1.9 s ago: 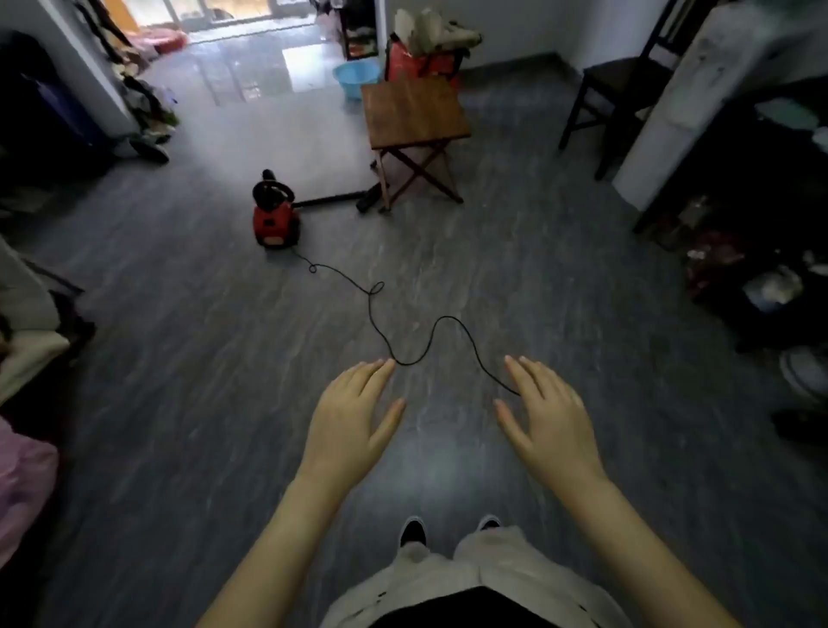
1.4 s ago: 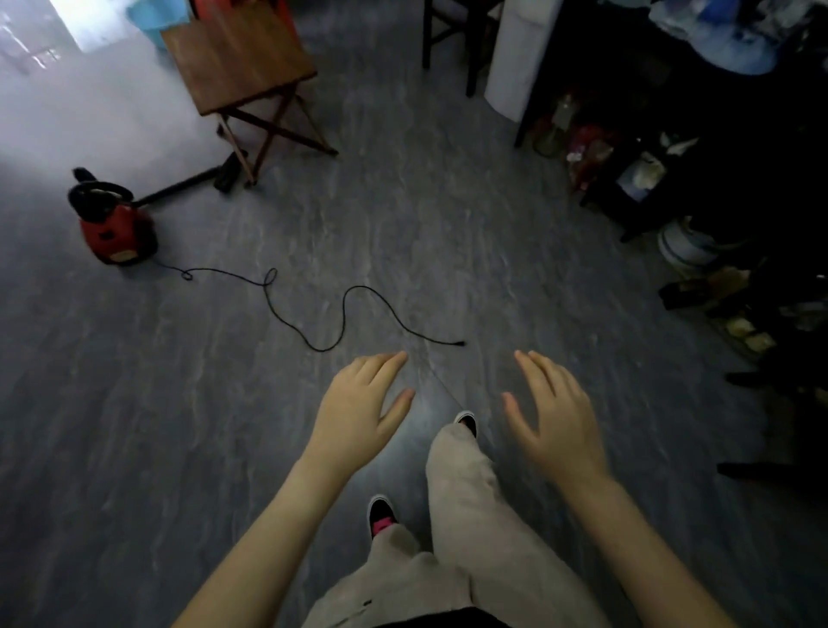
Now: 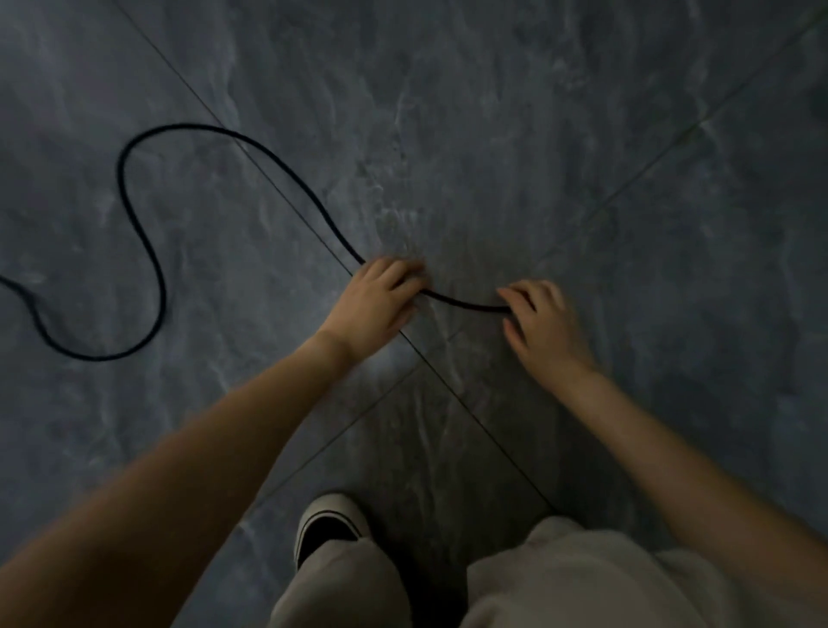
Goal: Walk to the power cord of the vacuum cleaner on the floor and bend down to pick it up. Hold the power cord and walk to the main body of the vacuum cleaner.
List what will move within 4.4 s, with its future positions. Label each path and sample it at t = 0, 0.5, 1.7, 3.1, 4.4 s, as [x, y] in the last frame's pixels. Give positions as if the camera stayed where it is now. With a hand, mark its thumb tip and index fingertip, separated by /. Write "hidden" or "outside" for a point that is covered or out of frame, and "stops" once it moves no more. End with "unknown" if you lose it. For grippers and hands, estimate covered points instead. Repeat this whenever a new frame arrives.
left hand: [413, 307]/[419, 284] [416, 282]/[411, 290] unknown
right hand: [511, 326]/[510, 301] [579, 321]/[581, 317] unknown

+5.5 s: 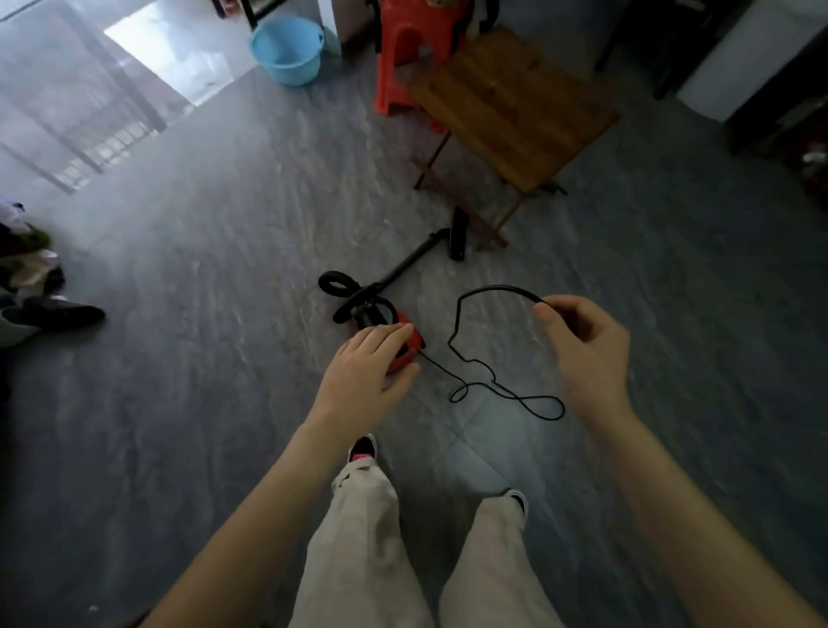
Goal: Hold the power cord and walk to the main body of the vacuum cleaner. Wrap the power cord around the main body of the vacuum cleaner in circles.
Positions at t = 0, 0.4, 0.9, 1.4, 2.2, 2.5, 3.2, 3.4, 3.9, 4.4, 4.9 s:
black power cord: [489, 378] [519, 387] [466, 394] [454, 397] [451, 400] [450, 401] [434, 380] [434, 379] [447, 369] [444, 381] [442, 382]
left hand: [415, 363]/[409, 327] [476, 368]/[455, 337] [439, 358]/[437, 348] [423, 362]/[423, 360] [420, 353]/[428, 357] [424, 359]/[427, 351] [428, 359]/[426, 358] [424, 357]/[423, 357] [431, 381]/[425, 384] [428, 366]/[418, 361] [428, 366]/[412, 365]
right hand: [541, 306]/[536, 305] [559, 326]/[554, 325] [471, 348]/[469, 348] [448, 351]/[447, 353] [449, 357]/[443, 352] [441, 364]/[438, 356] [439, 365]/[434, 361] [435, 369]/[432, 363] [451, 356]/[448, 352] [449, 373]/[442, 366] [447, 373]/[441, 366]

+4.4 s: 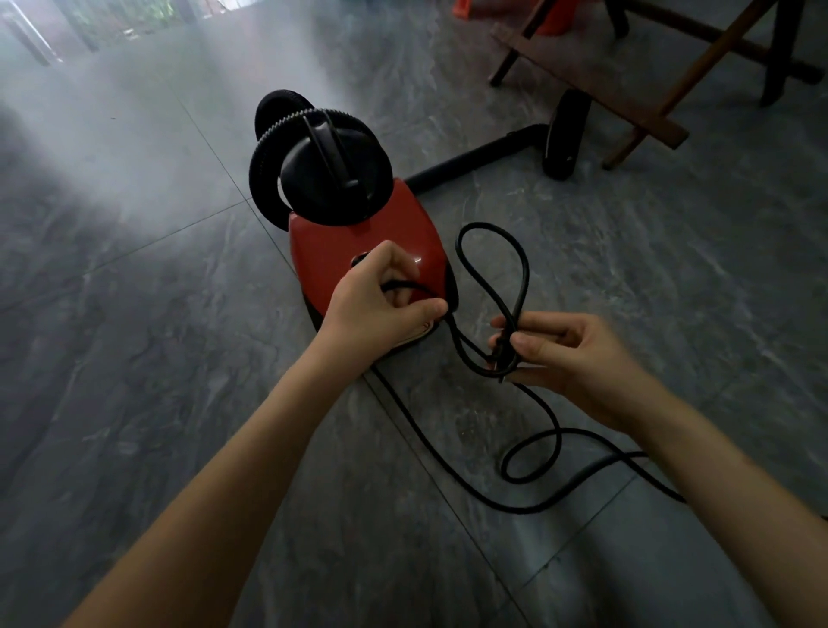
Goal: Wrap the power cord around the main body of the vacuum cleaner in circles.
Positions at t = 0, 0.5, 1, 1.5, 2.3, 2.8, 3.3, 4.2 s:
black power cord: [494, 373] [487, 376] [489, 378] [471, 414] [456, 416] [477, 442] [450, 392] [474, 381]
left hand: [446, 310]/[416, 284] [449, 315]/[393, 296] [399, 333]/[396, 363] [438, 317]/[433, 291] [472, 335]/[478, 307] [519, 398]/[539, 363] [464, 371]/[470, 339] [477, 329]/[475, 300]
right hand: [517, 342]/[494, 322] [511, 340]/[493, 319] [506, 340]/[498, 320] [487, 381]/[477, 356] [473, 387]/[467, 366] [491, 310]/[474, 266] [506, 317]/[504, 322] [498, 320]/[482, 303]

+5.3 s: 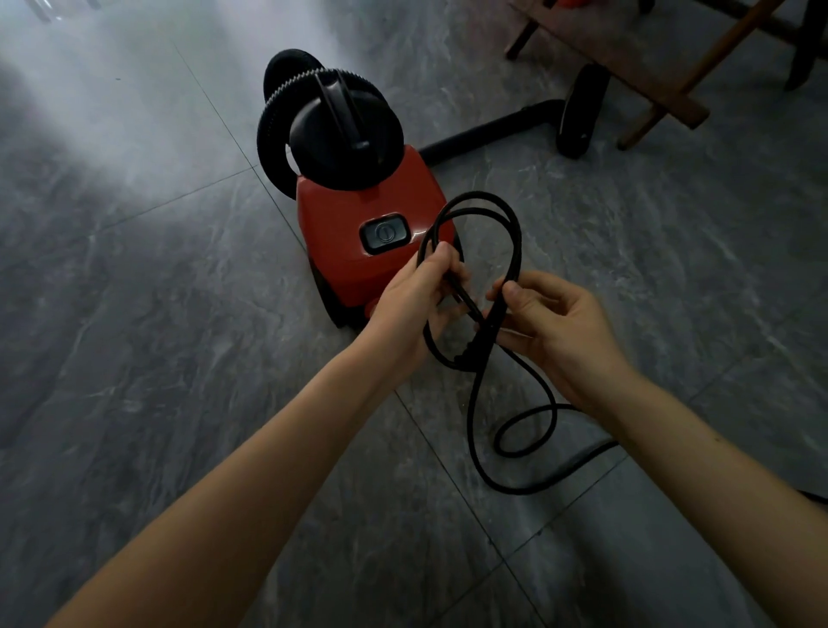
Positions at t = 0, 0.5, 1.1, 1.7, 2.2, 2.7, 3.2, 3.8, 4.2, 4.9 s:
black power cord: [479, 347] [477, 344] [526, 294] [548, 301] [533, 325] [496, 348] [486, 351] [488, 356] [484, 357] [483, 346]
left hand: [450, 248]/[460, 269] [443, 247]/[458, 259] [498, 419]/[504, 415] [432, 355]/[423, 376] [398, 284]/[413, 292] [451, 272]/[461, 243] [484, 264]/[490, 228] [476, 279]/[462, 251] [447, 255]/[440, 241] [432, 237]/[434, 228]
right hand: [507, 286]/[492, 283] [488, 304]/[486, 271] [545, 252]/[554, 222] [592, 259]/[600, 240] [577, 281]/[579, 258] [520, 306]/[522, 278] [512, 309]/[507, 277] [512, 288]/[501, 291] [517, 295]/[505, 306] [492, 298]/[490, 276]

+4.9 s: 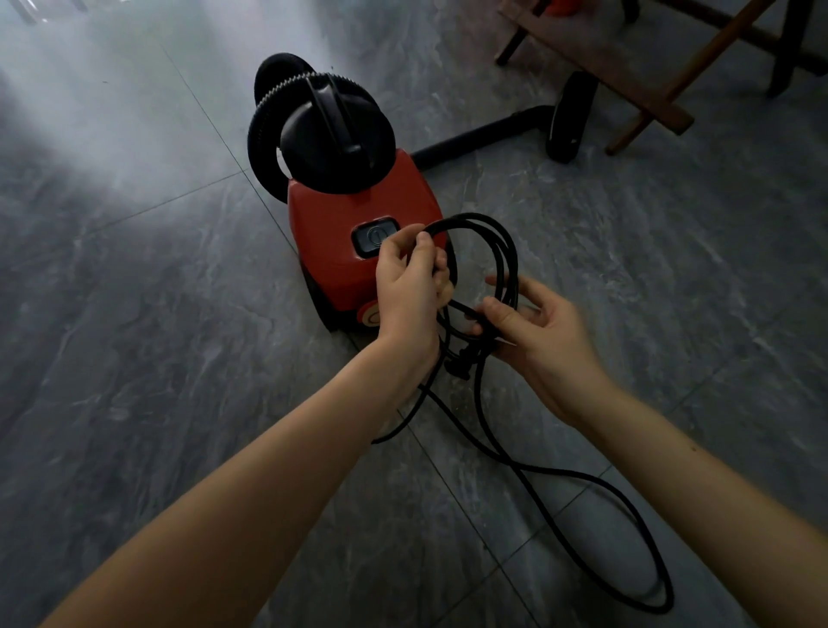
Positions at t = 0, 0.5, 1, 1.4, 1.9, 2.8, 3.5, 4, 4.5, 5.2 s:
black power cord: [476, 350] [490, 338] [479, 341] [477, 340] [479, 347] [543, 311] [571, 286] [548, 303] [544, 309] [497, 318]
left hand: [424, 241]/[426, 232] [449, 255]/[481, 256] [431, 248]/[449, 276] [429, 240]/[448, 262] [431, 239]/[458, 260] [482, 386]/[482, 393] [485, 480]/[493, 452] [503, 375]/[499, 380] [465, 308]/[459, 327] [402, 259]/[422, 288]
right hand: [485, 301]/[482, 280] [509, 290]/[514, 265] [487, 300]/[495, 276] [476, 309]/[492, 273] [478, 315]/[496, 285] [563, 268]/[586, 249] [592, 248]/[617, 230] [577, 259]/[600, 244] [572, 269]/[596, 252] [512, 289]/[535, 269]

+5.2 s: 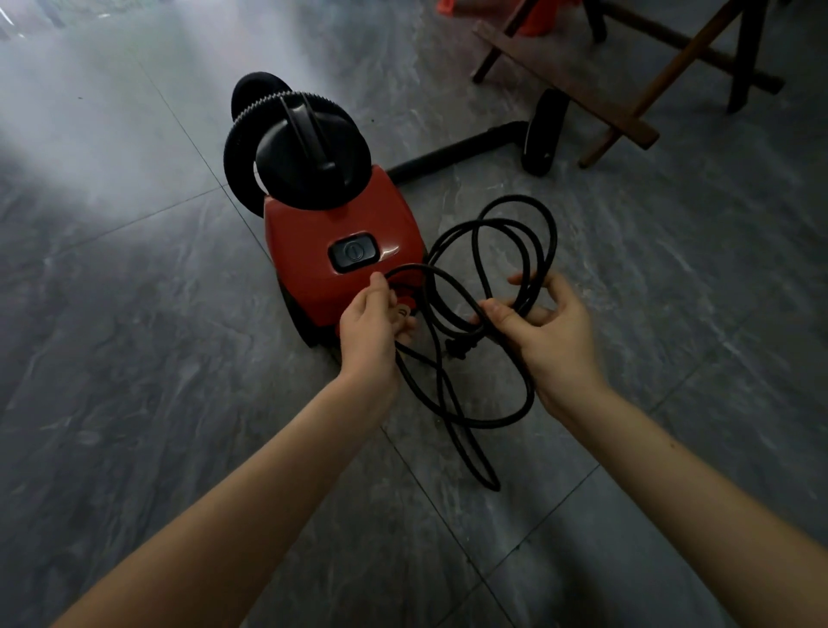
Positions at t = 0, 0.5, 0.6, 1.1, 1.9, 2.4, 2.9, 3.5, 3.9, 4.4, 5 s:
black power cord: [472, 330] [542, 296] [547, 298] [565, 284] [479, 383] [488, 348] [498, 347] [461, 357] [437, 365] [449, 296] [456, 321]
left hand: [379, 273]/[398, 302] [402, 366]/[425, 365] [368, 422]/[391, 427] [476, 364]/[492, 385] [458, 329]/[450, 295] [449, 311]/[435, 300] [467, 354]/[479, 387] [425, 341]/[417, 297] [454, 319]/[463, 302] [440, 305]/[449, 315] [462, 346]/[459, 352]
right hand: [486, 301]/[507, 281] [573, 265]/[599, 252] [579, 265]/[605, 253] [593, 250]/[623, 239] [510, 358]/[499, 318] [528, 300]/[518, 279] [543, 303]/[538, 283] [526, 299]/[519, 313] [508, 305]/[488, 308] [490, 311]/[474, 309] [467, 359]/[496, 370]

